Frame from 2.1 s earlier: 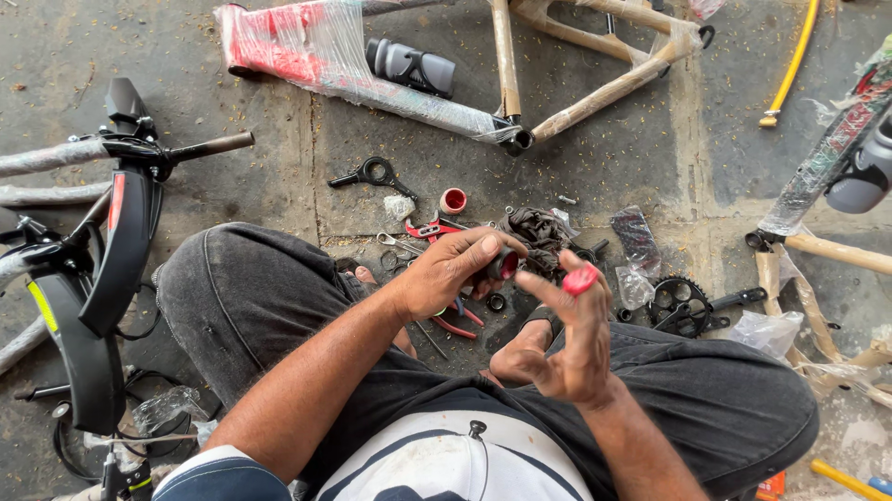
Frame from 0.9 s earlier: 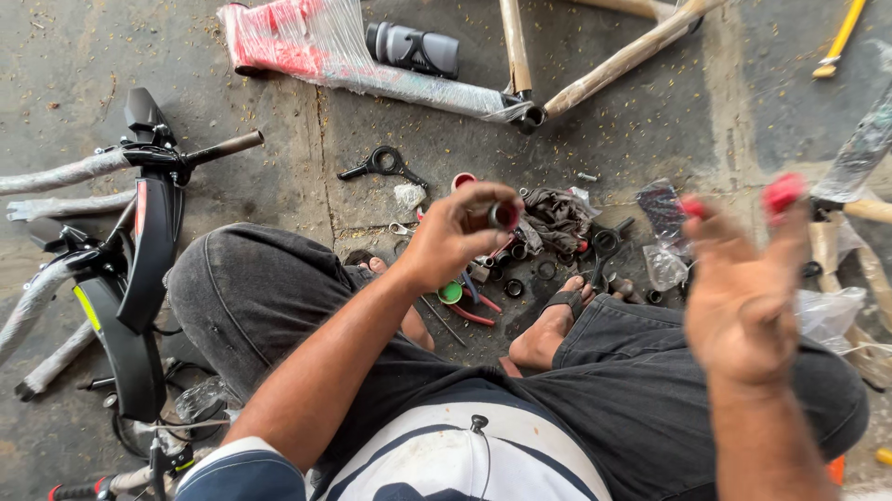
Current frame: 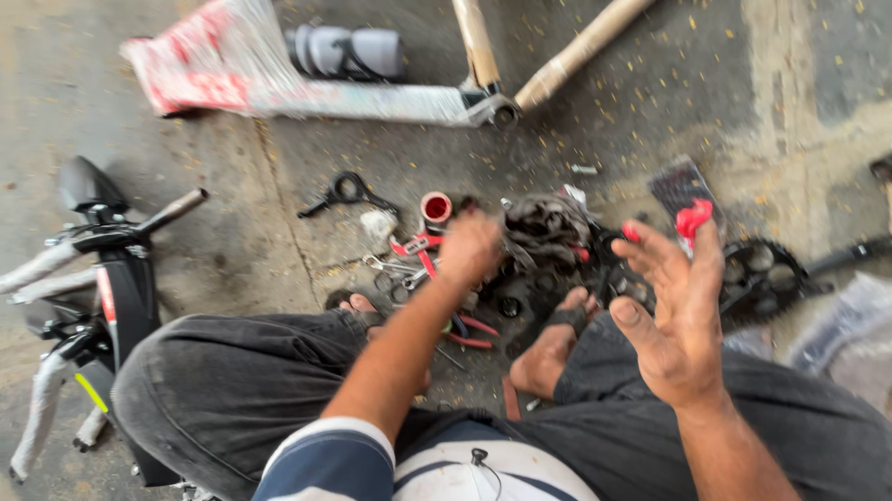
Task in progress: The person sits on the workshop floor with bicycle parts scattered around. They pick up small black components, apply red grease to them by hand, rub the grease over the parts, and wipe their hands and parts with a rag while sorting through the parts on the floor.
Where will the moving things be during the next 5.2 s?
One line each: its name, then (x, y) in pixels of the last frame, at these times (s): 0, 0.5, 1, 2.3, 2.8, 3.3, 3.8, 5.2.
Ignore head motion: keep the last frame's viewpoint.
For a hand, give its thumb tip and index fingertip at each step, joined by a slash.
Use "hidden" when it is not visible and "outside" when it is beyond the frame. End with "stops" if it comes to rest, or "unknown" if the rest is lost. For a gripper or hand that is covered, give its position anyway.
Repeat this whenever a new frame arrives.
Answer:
small black threaded bearing cup: hidden hidden (494, 233) (492, 299) (497, 312) (484, 327) (485, 320) (481, 332)
left hand: (500, 241)/(496, 225) (497, 250)/(500, 241) (474, 237)/(485, 234) (481, 321)/(500, 268) (478, 332)/(511, 281) (478, 350)/(495, 305) (474, 342)/(485, 309) (471, 347)/(480, 321)
right hand: (618, 305)/(702, 212) (729, 277)/(666, 188) (685, 334)/(656, 204) (521, 329)/(505, 311) (502, 372)/(521, 351) (508, 385)/(540, 312) (500, 358)/(501, 358) (500, 371)/(527, 349)

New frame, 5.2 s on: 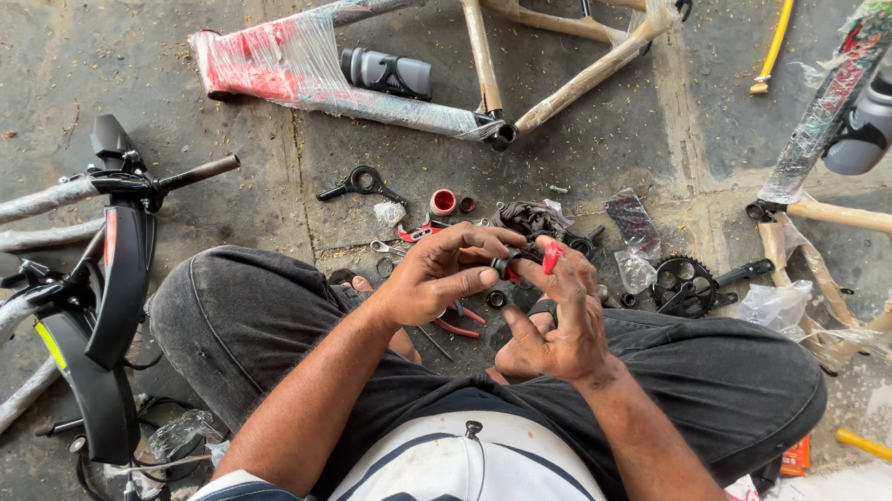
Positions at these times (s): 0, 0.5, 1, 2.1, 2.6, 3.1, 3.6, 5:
small black threaded bearing cup: (502, 267) (506, 260) (506, 264) (504, 263) (500, 262) (500, 266) (497, 246) (501, 258)
left hand: (492, 282)/(503, 257) (497, 284)/(499, 249) (494, 286)/(499, 265) (494, 284)/(500, 252) (492, 272)/(506, 245) (488, 283)/(501, 259) (486, 260)/(505, 225) (493, 253)/(515, 243)
right hand: (512, 309)/(552, 256) (504, 337)/(559, 254) (510, 326)/(561, 249) (523, 321)/(544, 267) (503, 327)/(502, 307) (499, 325)/(550, 249) (600, 339)/(579, 243) (486, 331)/(527, 253)

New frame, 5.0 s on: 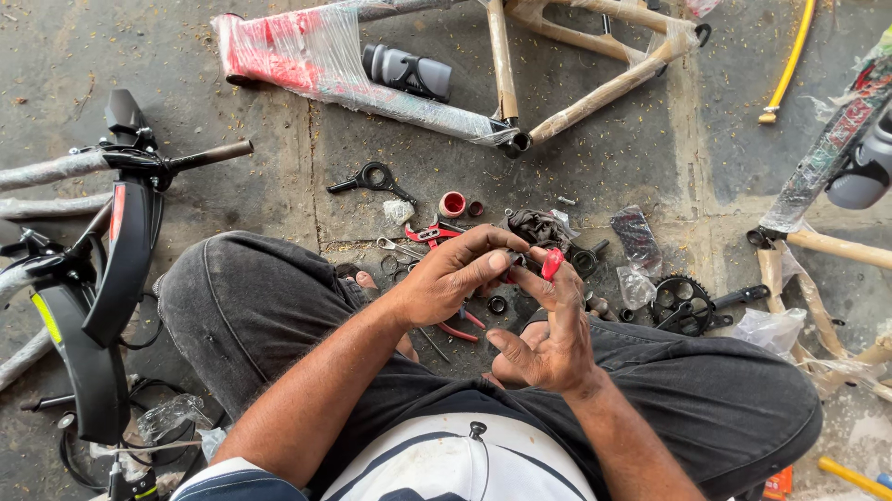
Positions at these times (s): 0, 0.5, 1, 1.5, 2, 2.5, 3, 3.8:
left hand: (503, 258)/(524, 251) (497, 272)/(517, 235) (489, 231)/(516, 245) (492, 227)/(501, 265) (497, 243)/(512, 262) (503, 282)/(512, 257) (496, 273)/(505, 243) (492, 245)/(517, 243)
right hand: (490, 336)/(538, 261) (657, 335)/(576, 254) (543, 355)/(605, 243) (491, 318)/(521, 285) (486, 338)/(547, 261) (511, 340)/(564, 252) (675, 344)/(586, 257) (508, 358)/(568, 267)

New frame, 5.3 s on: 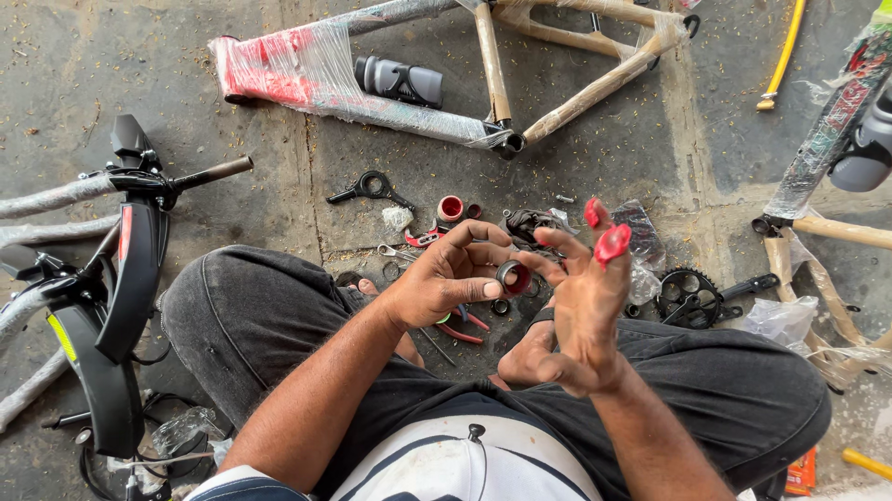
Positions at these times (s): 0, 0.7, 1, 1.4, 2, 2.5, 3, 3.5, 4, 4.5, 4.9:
small black threaded bearing cup: (513, 277) (473, 227) (477, 235) (498, 206) stops
left hand: (496, 287)/(506, 240) (473, 255)/(470, 217) (462, 246)/(472, 231) (490, 244)/(486, 236) (498, 290)/(498, 283) (521, 247)/(516, 250) (523, 263)/(531, 240) (518, 256)/(519, 231) stops
right hand: (548, 374)/(623, 230) (670, 322)/(785, 235) (647, 299)/(769, 247) (680, 268)/(739, 224) (761, 254)/(697, 201) (757, 249)/(699, 183) (566, 384)/(640, 255) (569, 392)/(614, 248) (543, 393)/(592, 254) (530, 369)/(567, 256) (556, 359)/(591, 246)

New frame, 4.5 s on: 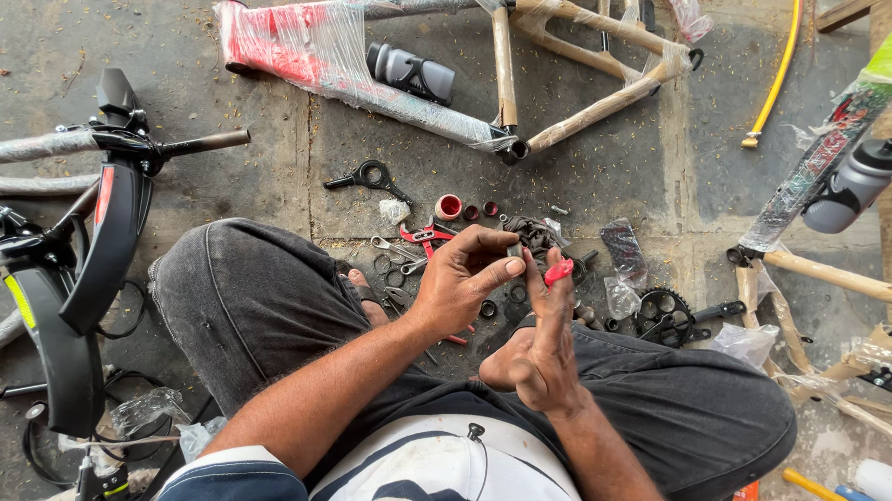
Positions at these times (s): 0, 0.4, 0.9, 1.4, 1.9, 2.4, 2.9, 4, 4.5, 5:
black ring-shaped bearing cup: (514, 255) (514, 246) (511, 248) (518, 256) (514, 248) (519, 275) (516, 274) (510, 272) (514, 274) (514, 282)
left hand: (515, 265)/(515, 241) (515, 260)/(516, 235) (514, 258)/(512, 240) (517, 263)/(515, 243) (502, 253)/(515, 232) (510, 294)/(527, 260) (500, 292)/(505, 267) (501, 295)/(505, 259) (502, 294)/(510, 260) (501, 299)/(512, 275)
right hand: (522, 374)/(566, 267) (550, 367)/(591, 260) (526, 353)/(559, 262) (651, 334)/(571, 252) (567, 381)/(587, 276) (518, 367)/(571, 277) (521, 380)/(563, 275) (504, 377)/(550, 284) (547, 355)/(533, 288) (522, 368)/(563, 277)

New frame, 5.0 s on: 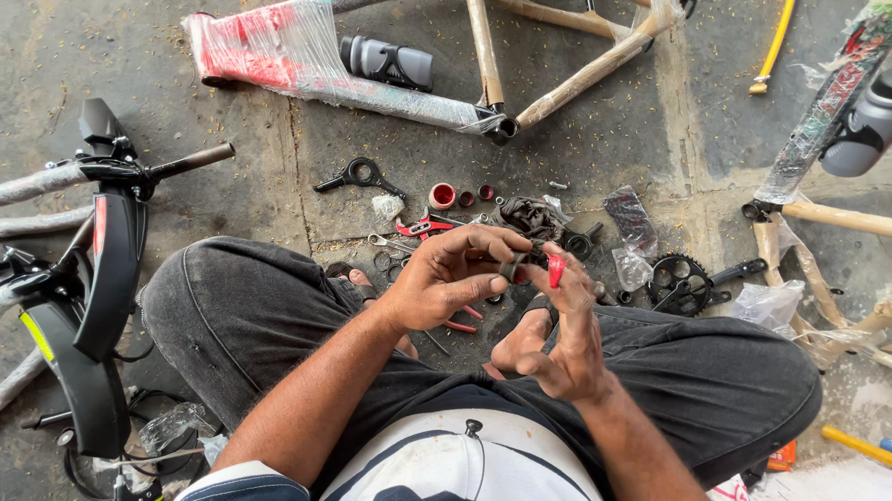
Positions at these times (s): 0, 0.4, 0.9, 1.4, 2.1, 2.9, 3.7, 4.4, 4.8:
left hand: (499, 285)/(508, 259) (501, 287)/(504, 257) (499, 284)/(504, 262) (500, 282)/(497, 249) (501, 281)/(505, 253) (500, 287)/(504, 254) (500, 284)/(499, 259) (508, 284)/(507, 265) (509, 293)/(512, 278)
right hand: (525, 354)/(559, 255) (499, 363)/(549, 267) (533, 351)/(563, 257) (535, 352)/(539, 269) (532, 310)/(525, 290) (484, 347)/(548, 277) (490, 352)/(546, 271) (576, 340)/(548, 271) (535, 318)/(528, 266)

